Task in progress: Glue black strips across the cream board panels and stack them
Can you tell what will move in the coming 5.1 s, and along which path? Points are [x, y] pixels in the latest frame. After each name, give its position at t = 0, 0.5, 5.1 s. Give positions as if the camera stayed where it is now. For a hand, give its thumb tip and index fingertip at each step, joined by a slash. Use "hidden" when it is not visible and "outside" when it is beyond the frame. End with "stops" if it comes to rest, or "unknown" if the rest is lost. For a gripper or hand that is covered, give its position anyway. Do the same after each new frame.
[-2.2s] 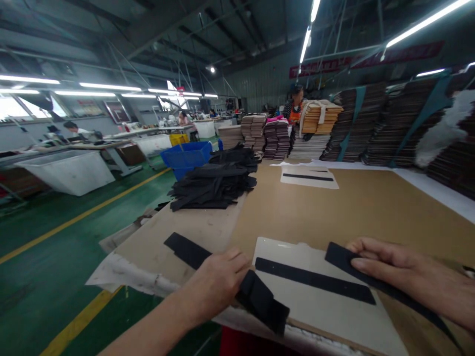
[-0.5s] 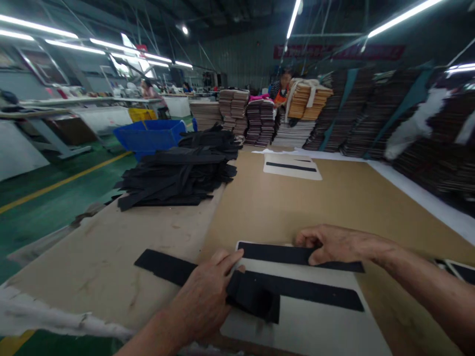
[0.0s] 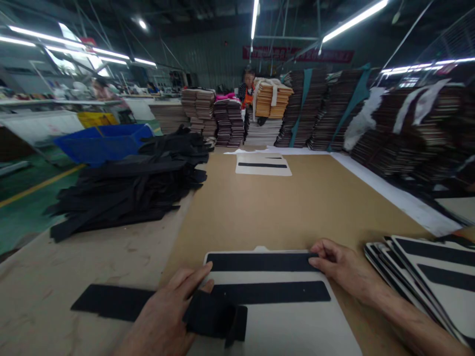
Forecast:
bunch of black strips: [186, 310] [183, 310] [227, 181]
left hand: [198, 299]/[219, 276] [196, 303]/[220, 273] [247, 178]/[243, 175]
right hand: [311, 260]/[313, 260] [311, 256]/[314, 257] [277, 171]/[280, 171]

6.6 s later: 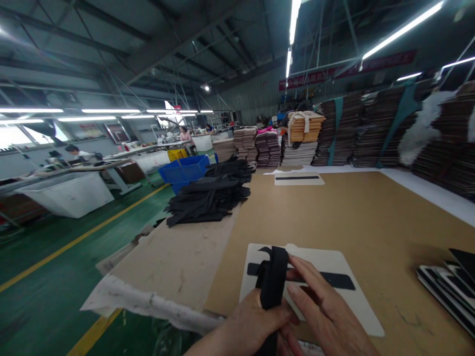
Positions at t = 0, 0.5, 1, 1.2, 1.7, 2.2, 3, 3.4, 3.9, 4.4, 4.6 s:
bunch of black strips: [272, 292] [275, 294] [271, 284] [269, 280] [263, 277] [227, 285] [245, 279] [246, 279] [244, 279] [233, 274] [232, 273]
black strip: hidden hidden [283, 284] [281, 285] [283, 294] [341, 246] [290, 252] stops
left hand: [300, 307]/[301, 323] [303, 304]/[306, 328] [272, 272]/[292, 330] [271, 272]/[293, 320] [268, 272]/[285, 293] [235, 282]/[244, 284] [253, 281]/[257, 274] [254, 284]/[257, 275] [250, 281]/[257, 270] [246, 272]/[259, 265] [242, 270]/[259, 264]
right hand: [291, 280]/[284, 256] [287, 285]/[290, 301] [298, 270]/[300, 246] [293, 280]/[296, 251] [292, 273]/[284, 274] [306, 229]/[311, 233] [263, 248]/[256, 250] [264, 251]/[257, 253] [264, 251]/[255, 254] [323, 248]/[313, 244] [328, 251]/[326, 247]

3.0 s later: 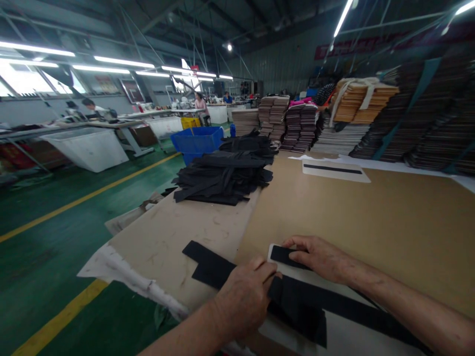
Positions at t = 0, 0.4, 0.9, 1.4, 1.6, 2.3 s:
bunch of black strips: [263, 290] [265, 290] [262, 288] [249, 280] [248, 279] [246, 278]
left hand: [275, 296]/[280, 287] [275, 299]/[280, 288] [271, 293]/[280, 280] [266, 280]/[283, 275] [261, 277]/[283, 274] [261, 279]/[281, 273]
right hand: [292, 256]/[281, 255] [291, 258]/[280, 257] [291, 258]/[277, 257] [389, 281]/[366, 267] [389, 282]/[381, 272] [391, 280]/[388, 278]

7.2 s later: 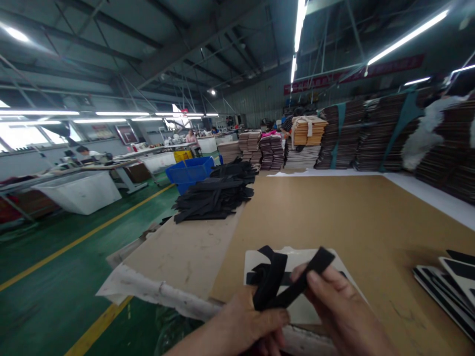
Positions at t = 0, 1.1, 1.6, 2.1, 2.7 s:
bunch of black strips: [266, 292] [242, 286] [243, 286] [241, 283] [231, 279]
black strip: [293, 290] [288, 257] stops
left hand: [290, 317]/[287, 330] [248, 289]/[256, 278] [250, 291]/[256, 279] [251, 283]/[254, 280] [246, 278]/[254, 272]
right hand: [310, 269]/[298, 271] [260, 257]/[252, 258] [259, 257]/[253, 263] [267, 257]/[258, 256] [331, 256]/[332, 256]

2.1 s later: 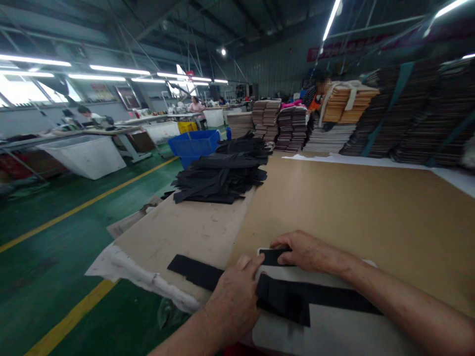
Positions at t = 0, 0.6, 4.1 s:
bunch of black strips: [251, 289] [230, 287] [312, 232]
left hand: [263, 291]/[266, 287] [257, 283]/[267, 276] unknown
right hand: [286, 263]/[273, 258] [372, 272]/[371, 271] unknown

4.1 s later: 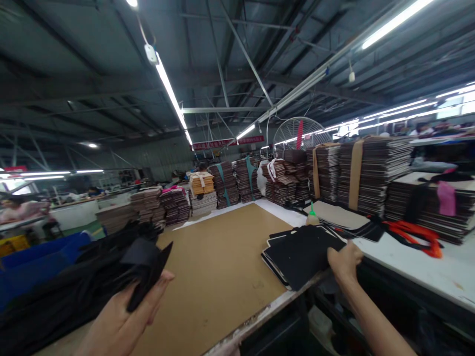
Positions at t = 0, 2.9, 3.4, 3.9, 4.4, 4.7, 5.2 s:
bunch of black strips: [145, 279] [283, 209] stops
stack of cream and black panels: [304, 254] [307, 264] [308, 264] [313, 262] [277, 235] [275, 234] [272, 231]
left hand: [167, 280]/[163, 284] [283, 242]/[266, 253] [281, 248]/[267, 256] [288, 253]/[275, 258] [254, 225]/[241, 223] [254, 227]/[236, 224] [242, 222]/[239, 224]
right hand: [331, 247]/[346, 240] [310, 222]/[311, 230] [314, 226]/[309, 226] [319, 225]/[313, 227] [292, 214]/[289, 212] [288, 213]/[286, 205] [290, 204]/[286, 208]

